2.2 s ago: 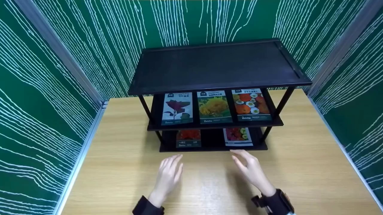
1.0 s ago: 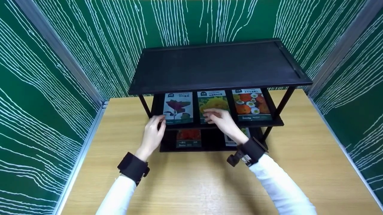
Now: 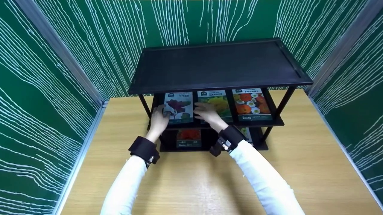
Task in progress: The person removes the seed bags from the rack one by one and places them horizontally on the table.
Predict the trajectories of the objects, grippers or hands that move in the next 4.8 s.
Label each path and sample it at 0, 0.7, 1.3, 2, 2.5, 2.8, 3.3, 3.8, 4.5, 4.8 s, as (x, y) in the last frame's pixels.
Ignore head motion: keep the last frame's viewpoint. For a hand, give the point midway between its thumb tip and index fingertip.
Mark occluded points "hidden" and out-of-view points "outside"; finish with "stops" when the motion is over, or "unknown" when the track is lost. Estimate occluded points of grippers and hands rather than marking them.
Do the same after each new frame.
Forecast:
white seed packet with purple leaves: (179, 107) (179, 108) (181, 110) (180, 117) (181, 126) (180, 132) (179, 142) (176, 151) (174, 161) (173, 164)
left hand: (175, 107) (172, 108) (173, 110) (173, 118) (172, 127) (171, 134) (169, 144) (167, 153) (166, 164) (166, 166)
right hand: (204, 106) (204, 108) (206, 111) (206, 119) (207, 128) (207, 134) (205, 146) (203, 155) (200, 166) (199, 167)

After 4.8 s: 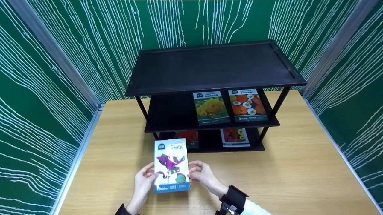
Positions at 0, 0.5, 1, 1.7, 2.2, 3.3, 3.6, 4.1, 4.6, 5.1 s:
white seed packet with purple leaves: (171, 165) (170, 169) (168, 173) (167, 176) stops
left hand: (164, 168) (163, 172) (161, 175) (160, 178) (159, 179) (159, 179) (160, 176) (170, 166) (180, 158) (187, 148)
right hand: (196, 169) (194, 172) (191, 176) (189, 180) (187, 181) (188, 181) (191, 179) (197, 171) (202, 161) (210, 147)

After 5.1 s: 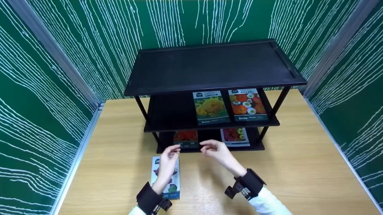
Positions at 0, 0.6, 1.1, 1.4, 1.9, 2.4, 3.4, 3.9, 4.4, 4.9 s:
yellow sunflower seed packet: (211, 107) (211, 107) (211, 107) (211, 107) (211, 107) (210, 106) (209, 110) (207, 113) (207, 121) (208, 131)
left hand: (187, 148) (193, 131) (197, 117) (201, 113) (205, 109) (209, 108) (200, 111) (197, 114) (198, 123) (198, 131)
right hand: (210, 147) (220, 126) (228, 113) (230, 107) (231, 104) (231, 103) (236, 107) (233, 112) (233, 121) (234, 130)

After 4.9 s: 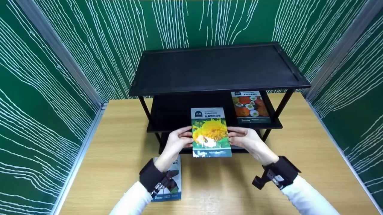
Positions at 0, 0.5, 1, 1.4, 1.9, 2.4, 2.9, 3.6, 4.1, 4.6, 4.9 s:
yellow sunflower seed packet: (210, 132) (210, 140) (210, 149) (210, 155) (209, 160) (205, 165) (202, 167) (197, 170) (195, 172) stops
left hand: (200, 132) (200, 141) (199, 150) (199, 155) (198, 160) (196, 165) (193, 167) (190, 171) (188, 173) stops
right hand: (236, 132) (236, 141) (236, 150) (237, 157) (234, 162) (230, 167) (226, 168) (220, 171) (217, 173) stops

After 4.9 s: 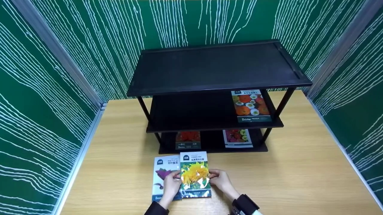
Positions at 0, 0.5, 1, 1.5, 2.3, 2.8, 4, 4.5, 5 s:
left hand: (188, 175) (188, 176) (188, 176) (190, 171) (197, 163) (204, 157) (233, 122) (239, 115) (247, 111)
right hand: (217, 175) (218, 177) (218, 178) (219, 175) (232, 163) (241, 154) (266, 118) (268, 108) (267, 105)

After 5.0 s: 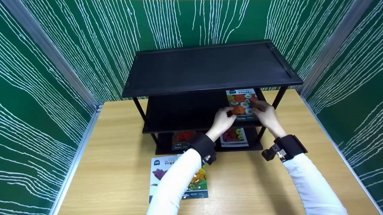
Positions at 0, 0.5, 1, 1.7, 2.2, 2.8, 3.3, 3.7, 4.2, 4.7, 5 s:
orange and white poppy seed packet: (244, 105) (243, 105) (241, 105) (240, 108) (239, 111) (239, 119) (239, 129) (239, 137) (238, 146) (235, 153) (234, 156)
left hand: (242, 110) (245, 111) (236, 108) (232, 110) (231, 115) (230, 124) (229, 135) (229, 144) (227, 153) (225, 161) (224, 164)
right hand: (261, 103) (260, 101) (266, 101) (263, 106) (264, 112) (264, 121) (264, 130) (265, 138) (264, 147) (261, 155) (258, 158)

